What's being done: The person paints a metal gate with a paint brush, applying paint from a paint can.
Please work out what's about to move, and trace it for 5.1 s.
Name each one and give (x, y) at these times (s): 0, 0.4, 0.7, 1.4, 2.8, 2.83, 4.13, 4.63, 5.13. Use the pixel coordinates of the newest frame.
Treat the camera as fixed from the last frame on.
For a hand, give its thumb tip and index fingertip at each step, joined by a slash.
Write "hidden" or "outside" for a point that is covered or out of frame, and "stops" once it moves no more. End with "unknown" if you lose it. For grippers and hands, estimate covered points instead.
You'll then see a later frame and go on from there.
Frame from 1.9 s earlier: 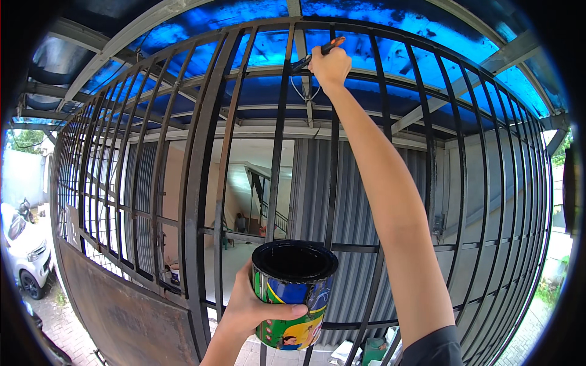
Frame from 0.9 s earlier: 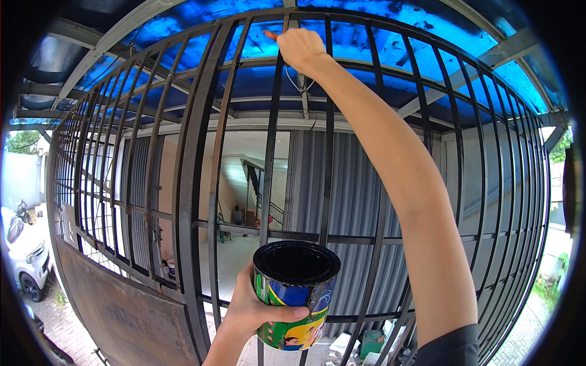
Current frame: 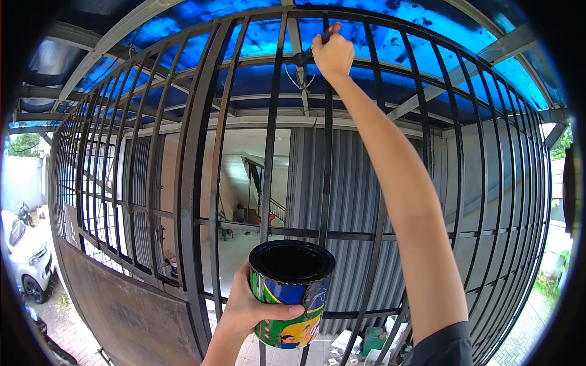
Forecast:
open colorful paint can: (290, 294) (291, 296) (274, 309) (256, 339) (233, 346) (234, 346) (236, 337) (252, 331) (234, 286)
black paint brush with orange tip: (314, 48) (272, 36) (254, 111) (212, 110) (183, 177) (193, 173) (202, 180) (230, 66) (224, 120)
left hand: (305, 310)/(284, 258) (305, 313)/(285, 261) (286, 330)/(266, 275) outside/(246, 305) outside/(225, 318) outside/(225, 318) (247, 358)/(228, 308) (262, 352)/(241, 301) (253, 304)/(225, 251)
right hand: (317, 34)/(324, 43) (266, 40)/(271, 36) (253, 115)/(256, 108) (201, 119)/(227, 112) (187, 196)/(198, 191) (190, 184)/(201, 179) (204, 170)/(206, 159) (222, 73)/(233, 73) (216, 117)/(225, 115)

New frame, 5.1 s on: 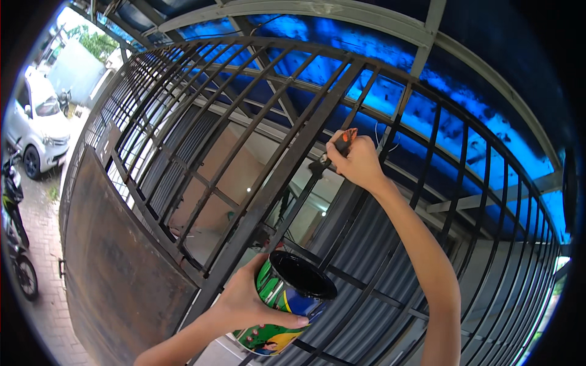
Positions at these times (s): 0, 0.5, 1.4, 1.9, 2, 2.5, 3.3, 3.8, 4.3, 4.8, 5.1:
open colorful paint can: (287, 301) (280, 309) (276, 317) (276, 317) (274, 317) (273, 319) (271, 319) (271, 322) (271, 322) (268, 323) (265, 324)
black paint brush with orange tip: (333, 153) (317, 189) (301, 189) (346, 120) (323, 168) (363, 106) (355, 109) (358, 110) (360, 106) (341, 139) (354, 111)
left hand: (306, 324)/(286, 266) (301, 327)/(281, 274) (295, 334)/(277, 283) (293, 335)/(274, 284) (291, 336)/(273, 284) (290, 340)/(272, 287) (287, 340)/(272, 289) (287, 346)/(273, 292) (289, 345)/(273, 292) (285, 346)/(269, 294) (280, 347)/(266, 293)
right hand: (329, 146)/(334, 148) (318, 184)/(320, 182) (296, 189)/(304, 189) (341, 125)/(346, 122) (324, 160)/(328, 159) (358, 101)/(364, 109) (352, 103)/(360, 109) (358, 103)/(365, 112) (349, 96)/(357, 111) (328, 135)/(333, 143) (337, 112)/(342, 123)

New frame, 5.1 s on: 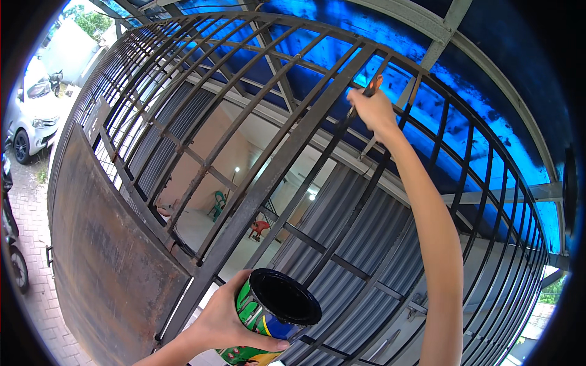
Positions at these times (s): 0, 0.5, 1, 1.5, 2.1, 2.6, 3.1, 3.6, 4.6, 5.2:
open colorful paint can: (269, 318) (269, 318) (277, 320) (268, 321) (262, 320) (258, 322) (264, 328) (257, 341) (253, 342) (252, 343)
black paint brush with orange tip: (365, 95) (358, 132) (336, 137) (364, 108) (354, 107) (300, 185) (361, 144) (344, 182) (353, 192) (367, 156)
left hand: (288, 344)/(268, 283) (288, 341)/(267, 284) (297, 344)/(275, 287) (287, 343)/(266, 286) (272, 344)/(264, 287) (266, 345)/(261, 290) (271, 353)/(264, 296) (266, 365)/(251, 306) outside/(240, 301) outside/(249, 311)
right hand: (349, 94)/(352, 106) (346, 122)/(352, 131) (332, 125)/(336, 136) (353, 105)/(353, 111) (344, 103)/(346, 110) (296, 191)/(298, 190) (359, 134)/(357, 141) (340, 175)/(336, 189) (355, 184)/(353, 193) (371, 158)/(372, 153)

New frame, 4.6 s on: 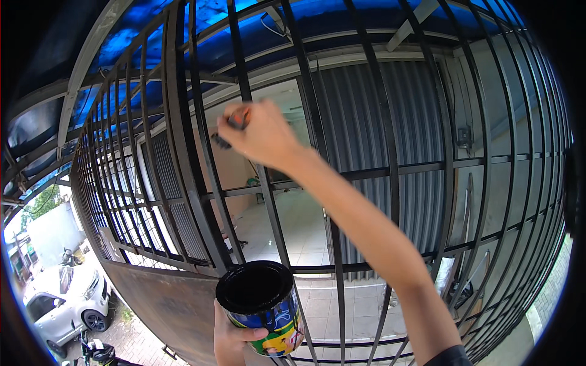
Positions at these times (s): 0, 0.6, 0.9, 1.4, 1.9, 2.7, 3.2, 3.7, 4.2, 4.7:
open colorful paint can: (261, 308) (254, 312) (259, 313) (285, 315) hidden hidden hidden hidden (339, 345) (342, 363)
black paint brush with orange tip: (232, 126) (212, 90) (234, 88) (241, 117) (362, 290) (443, 357) (435, 352) (425, 341) (408, 323) (412, 343)
left hand: (266, 330)/(238, 279) (259, 339)/(246, 283) (247, 337)/(234, 289) (274, 337)/(257, 288) (332, 353)/(301, 313) outside/(338, 336) outside/(350, 337) outside/(319, 344) outside/(325, 336) outside/(318, 342)
right hand: (224, 121)/(236, 126) (214, 89)/(218, 82) (217, 97)/(222, 83) (235, 135)/(236, 122) (346, 294)/(343, 289) (423, 347)/(415, 352) (422, 345)/(405, 348) (413, 342)/(408, 330) (428, 327)/(418, 314) (418, 349)/(422, 336)

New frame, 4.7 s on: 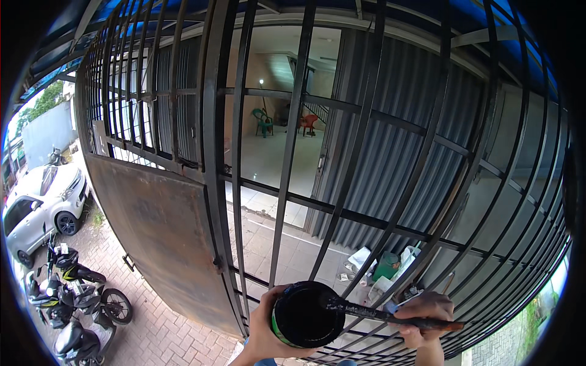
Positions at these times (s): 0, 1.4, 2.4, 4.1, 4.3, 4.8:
open colorful paint can: (307, 316) (314, 330) (299, 324) (332, 173) (342, 141) (342, 74)
black paint brush with orange tip: (389, 317) (337, 352) (368, 333) (434, 162) (455, 109) outside
left hand: (320, 343)/(288, 285) (328, 357)/(290, 306) (317, 345)/(278, 302) (365, 229)/(310, 165) (378, 191)/(315, 122) (381, 95)/(320, 52)
right hand: (393, 325)/(400, 312) (343, 363)/(343, 353) (367, 344)/(368, 330) (448, 171)/(444, 157) (471, 111)/(464, 96) outside

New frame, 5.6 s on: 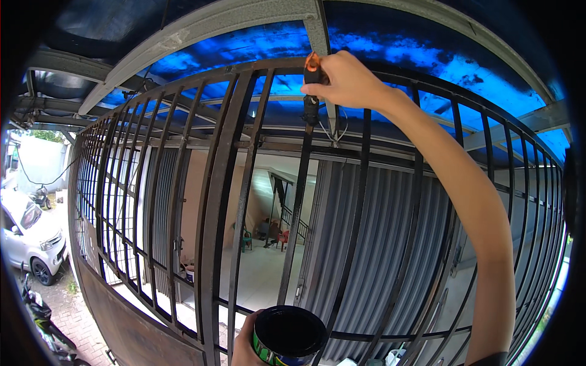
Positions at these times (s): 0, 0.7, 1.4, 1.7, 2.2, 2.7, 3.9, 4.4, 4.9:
open colorful paint can: (288, 339) (292, 341) (294, 346) (298, 359) outside outside (280, 354) (276, 355) (272, 355)
black paint brush with orange tip: (312, 88) (308, 92) (340, 188) (343, 328) (340, 337) (334, 333) (318, 70) (315, 83) (297, 139)
left hand: outside/(270, 315) outside/(272, 317) outside/(281, 318) outside/(279, 331) outside/(279, 345) outside/(281, 345) outside/(261, 340) outside/(257, 341) outside/(254, 342)
right hand: (305, 89)/(318, 80) (303, 93)/(312, 87) (339, 182)/(340, 177) (333, 341)/(331, 331) (327, 351)/(322, 338) (342, 323)/(337, 323) (310, 71)/(319, 64) (306, 83)/(312, 73) (294, 144)/(304, 134)

